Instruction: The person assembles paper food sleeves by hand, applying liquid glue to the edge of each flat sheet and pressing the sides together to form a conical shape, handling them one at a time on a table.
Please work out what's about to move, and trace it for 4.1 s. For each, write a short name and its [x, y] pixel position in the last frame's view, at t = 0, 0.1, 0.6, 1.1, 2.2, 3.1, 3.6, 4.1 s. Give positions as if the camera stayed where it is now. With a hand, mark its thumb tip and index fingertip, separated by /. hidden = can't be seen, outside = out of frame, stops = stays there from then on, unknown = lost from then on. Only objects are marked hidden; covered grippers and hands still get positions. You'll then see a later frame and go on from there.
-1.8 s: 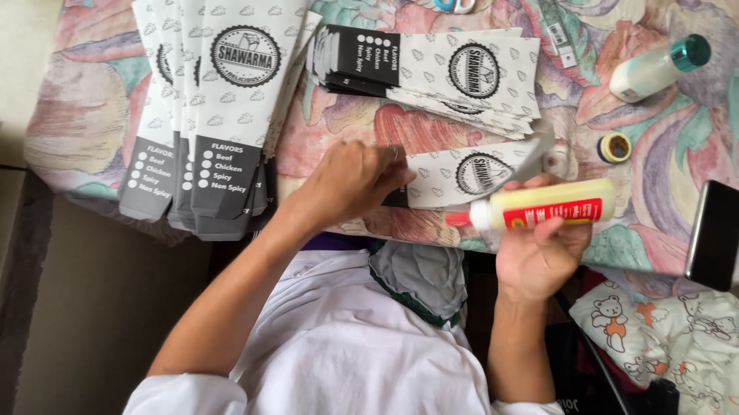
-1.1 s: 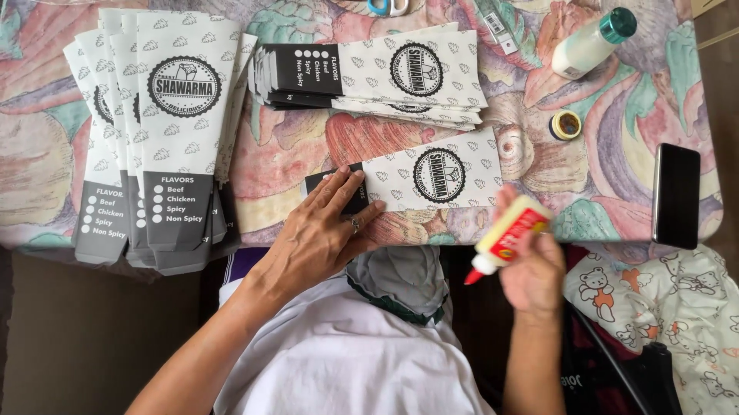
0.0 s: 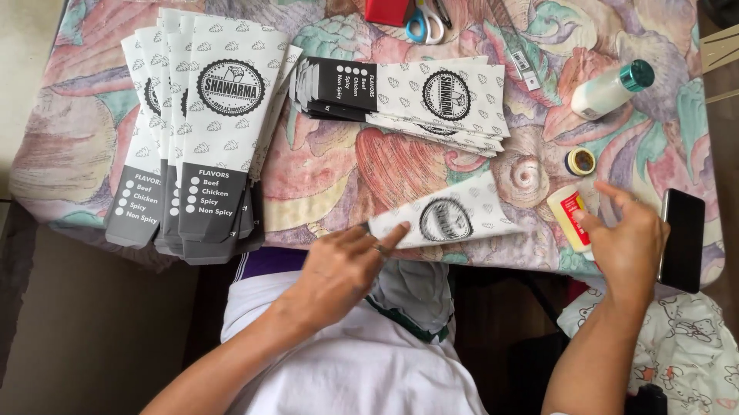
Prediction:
white glue bottle with red nozzle: [574, 219] [572, 216] [572, 216] [578, 213] [569, 235] [444, 225] [556, 220] [583, 213]
printed shawarma paper sleeve: [427, 221] [410, 214] [225, 134] stops
printed shawarma paper sleeve: [412, 90] [412, 90] [413, 139] [433, 201] [444, 197] [446, 190] [440, 198] [438, 200]
left hand: [386, 250]/[400, 226] [352, 229]/[354, 199] [210, 161]/[200, 145] [392, 228]/[395, 213] [393, 189]/[384, 192] [388, 182]/[378, 187] [393, 188]/[372, 204] [401, 218]/[406, 198]
right hand: [572, 217]/[600, 184] [563, 185]/[578, 157] [461, 164]/[450, 152] [567, 222]/[593, 194] [558, 238]/[590, 234] [438, 237]/[465, 223] [562, 230]/[576, 222] [570, 211]/[590, 193]

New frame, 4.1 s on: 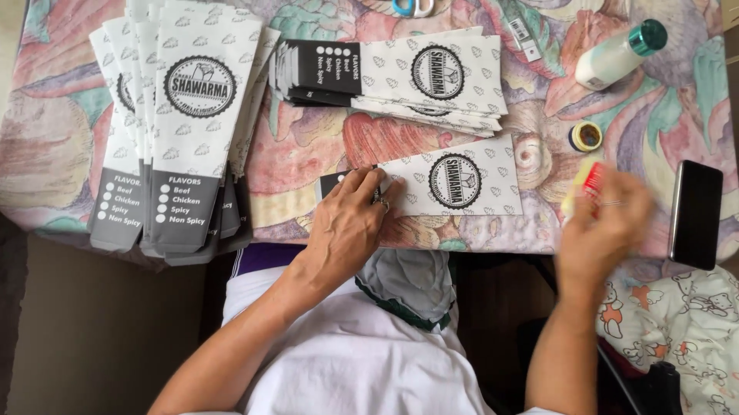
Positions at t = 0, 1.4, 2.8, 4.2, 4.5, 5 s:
white glue bottle with red nozzle: [587, 189] [590, 196] [590, 196] [532, 205] [588, 208] [528, 211]
printed shawarma paper sleeve: [430, 182] [430, 198] [189, 121] stops
printed shawarma paper sleeve: [401, 69] [401, 69] [400, 95] [433, 180] stops
left hand: [391, 203]/[396, 182] [405, 221]/[417, 189] [185, 134]/[163, 108] [384, 179]/[377, 183] [385, 173]/[368, 183] [381, 173]/[371, 179]
right hand: [573, 187]/[596, 166] [440, 227]/[479, 157] [445, 134]/[437, 117] [524, 214]/[559, 200] [579, 211]/[612, 208] [519, 215]/[553, 205]

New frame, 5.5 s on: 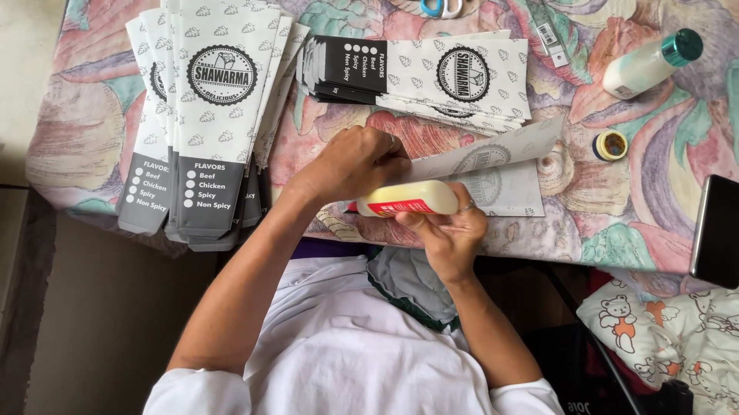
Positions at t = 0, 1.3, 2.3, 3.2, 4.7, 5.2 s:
white glue bottle with red nozzle: [406, 201] [617, 221] [620, 209] [584, 220] [421, 201] [468, 231]
printed shawarma paper sleeve: [462, 168] [431, 199] [223, 113] stops
printed shawarma paper sleeve: [426, 69] [426, 69] [439, 176] [457, 179] [457, 164] [444, 179]
left hand: [404, 164]/[397, 170] [403, 236]/[404, 226] [351, 175]/[360, 166] [403, 170]/[393, 178] [398, 162]/[392, 164] [405, 222]/[413, 193]
right hand: [401, 219]/[427, 199] [613, 210]/[625, 203] [494, 208]/[483, 194] [577, 228]/[610, 210] [409, 213]/[435, 199] [482, 236]/[477, 203]

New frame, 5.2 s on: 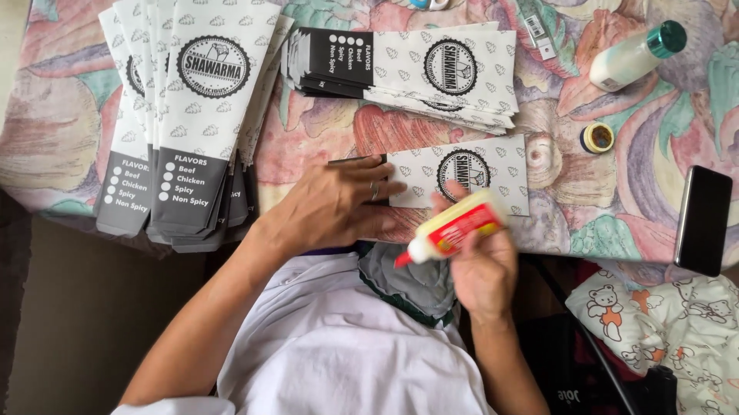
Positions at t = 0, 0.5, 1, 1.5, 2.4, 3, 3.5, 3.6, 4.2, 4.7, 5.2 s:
white glue bottle with red nozzle: [457, 228] [542, 246] [584, 203] [599, 203] [621, 214] [532, 210] [600, 220] [582, 217] [415, 197] [601, 189] [598, 187]
printed shawarma paper sleeve: [433, 176] [437, 177] [413, 200] [228, 82] [200, 94] stops
printed shawarma paper sleeve: [413, 62] [413, 62] [413, 62] [413, 62] [433, 178] [439, 175] [436, 175] [436, 174] [449, 157] [437, 179] [430, 178]
left hand: [395, 220]/[403, 190] [388, 244]/[403, 203] [379, 237]/[380, 230] [180, 133]/[158, 103] [393, 205]/[388, 201] [391, 167]/[373, 176] [387, 166]/[374, 169] [386, 166]/[373, 169] [383, 158]/[381, 160] [393, 195]/[376, 189] [344, 210]/[354, 199]
right hand: [472, 233]/[466, 200] [563, 248]/[558, 214] [595, 192]/[623, 174] [459, 121]/[460, 81] [609, 206]/[637, 189] [529, 213]/[561, 203] [590, 218]/[631, 214] [574, 216]/[613, 210] [413, 207]/[441, 186] [602, 189]/[642, 174] [526, 202]/[522, 203]

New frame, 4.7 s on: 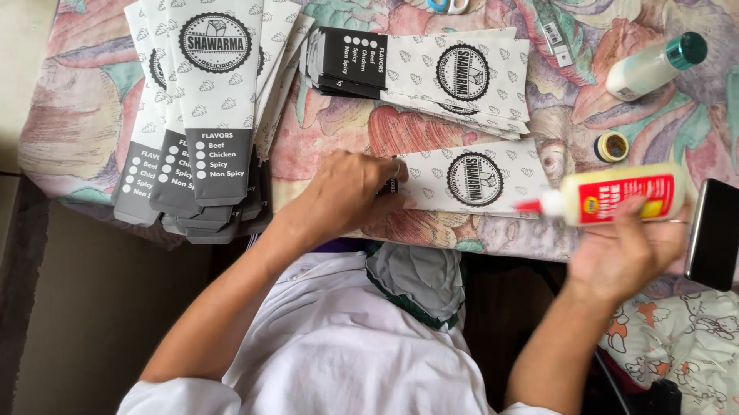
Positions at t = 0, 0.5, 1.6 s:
printed shawarma paper sleeve: [448, 180] [443, 179] [427, 181]
left hand: [405, 193]/[388, 187] [356, 207]/[366, 196] [391, 231]/[394, 203]
right hand: [615, 196]/[656, 183] [538, 206]/[534, 207] [441, 198]/[440, 160]

